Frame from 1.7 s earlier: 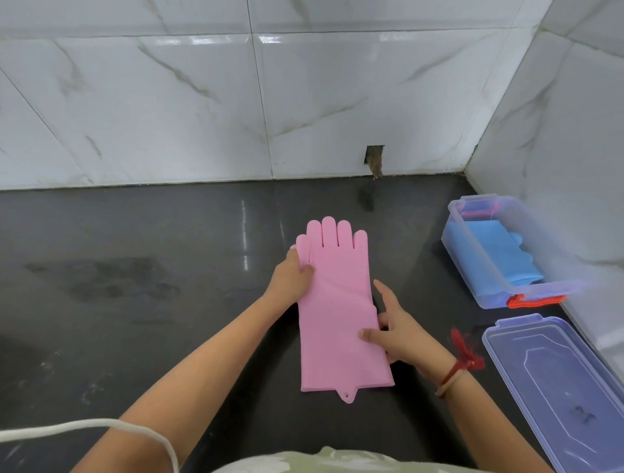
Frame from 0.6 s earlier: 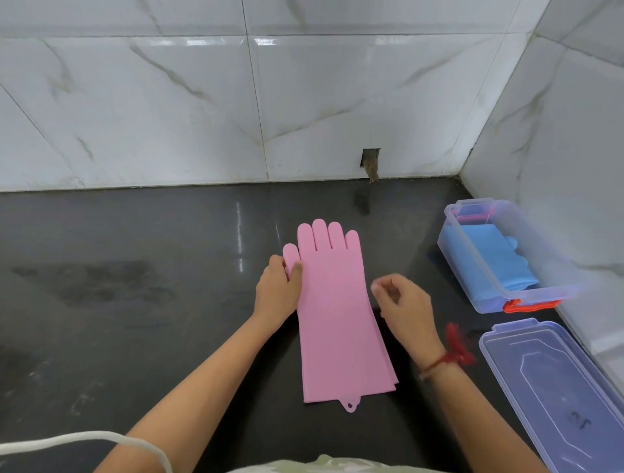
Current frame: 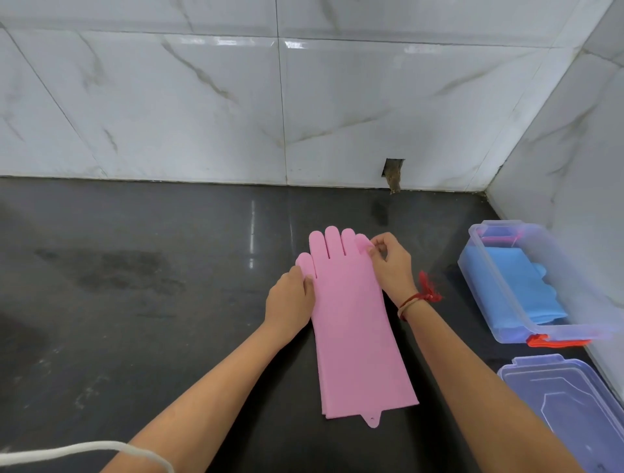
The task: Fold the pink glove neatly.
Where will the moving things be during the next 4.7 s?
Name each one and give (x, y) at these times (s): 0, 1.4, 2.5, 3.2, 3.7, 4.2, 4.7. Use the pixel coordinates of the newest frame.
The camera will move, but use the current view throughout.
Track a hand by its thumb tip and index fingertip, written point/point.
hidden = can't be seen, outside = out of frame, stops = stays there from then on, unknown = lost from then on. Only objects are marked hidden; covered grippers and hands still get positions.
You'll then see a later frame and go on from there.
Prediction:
pink rubber glove: (354, 324) (348, 329) (347, 323) (345, 300) (343, 299) (345, 295) (345, 277)
left hand: (304, 275)/(299, 288) (315, 334)/(308, 335) (311, 397)/(319, 345) (309, 322)/(296, 346) (309, 323)/(323, 302) (309, 311)/(326, 291) (306, 286)/(302, 301)
right hand: (370, 246)/(370, 249) (391, 339)/(384, 339) (397, 363)/(394, 369) (380, 309)/(385, 326) (375, 310)/(363, 292) (396, 319)/(367, 290) (380, 292)/(373, 288)

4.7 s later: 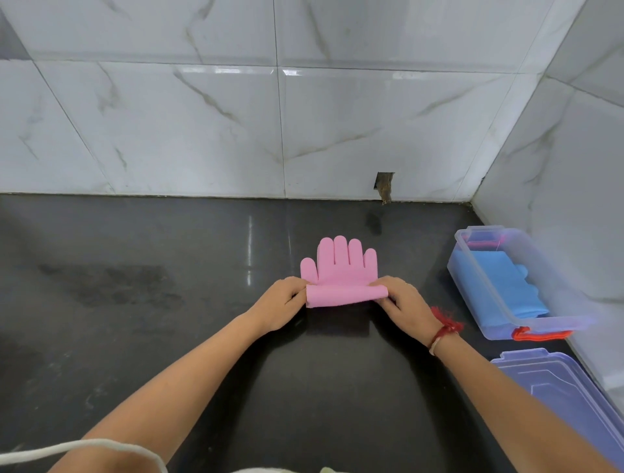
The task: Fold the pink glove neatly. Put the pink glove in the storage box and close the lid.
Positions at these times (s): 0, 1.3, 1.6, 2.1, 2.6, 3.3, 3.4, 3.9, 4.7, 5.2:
pink rubber glove: (341, 280) (336, 288) (337, 287) (330, 296) (341, 305) (502, 234) (522, 240) (515, 265) (510, 280) (512, 263)
left hand: (305, 289)/(301, 304) (337, 289)/(329, 259) (335, 289)/(328, 264) (323, 298)/(285, 286) (325, 312)/(318, 312) (479, 218)/(472, 214) (501, 217)/(490, 213) (513, 244)/(493, 240) (494, 246)/(502, 241) (504, 281)/(514, 256)
right hand: (374, 294)/(368, 291) (348, 278)/(353, 259) (347, 280)/(352, 260) (343, 289)/(371, 292) (351, 298)/(347, 295) (542, 235)/(532, 221) (552, 247)/(557, 230) (534, 276)/(543, 259) (531, 264)/(550, 260) (503, 284)/(519, 266)

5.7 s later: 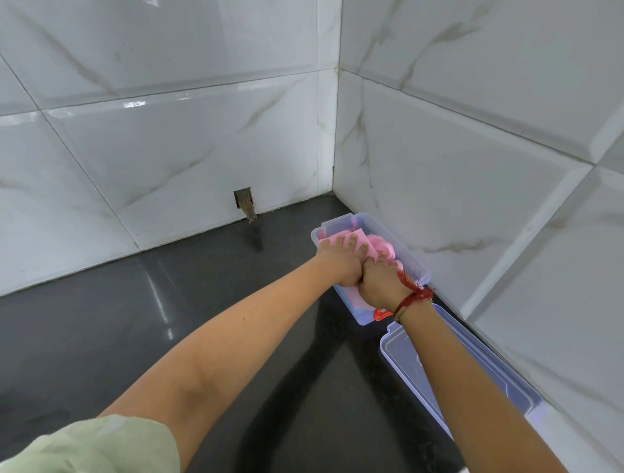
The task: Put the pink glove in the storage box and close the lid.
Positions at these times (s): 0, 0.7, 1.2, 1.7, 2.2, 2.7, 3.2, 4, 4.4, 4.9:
translucent plastic lid: (421, 369) (463, 372) (403, 382) (358, 282) (365, 260) (369, 259) (367, 261) (367, 260) (365, 257) (372, 258)
left hand: (362, 269)/(366, 241) (389, 376)/(390, 364) (378, 364)/(361, 347) (320, 237)/(320, 230) (322, 219)/(321, 219) (334, 217)/(330, 217) (335, 228)/(324, 235) (340, 228)/(338, 220) (399, 294)/(390, 269) (383, 315)/(387, 283)
right hand: (357, 269)/(370, 251) (408, 394)/(418, 388) (413, 388)/(419, 388) (392, 265)/(394, 263) (405, 239)/(402, 248) (417, 243)/(412, 249) (408, 243)/(402, 238) (407, 243)/(402, 238) (409, 244)/(402, 253) (420, 270)/(432, 260)

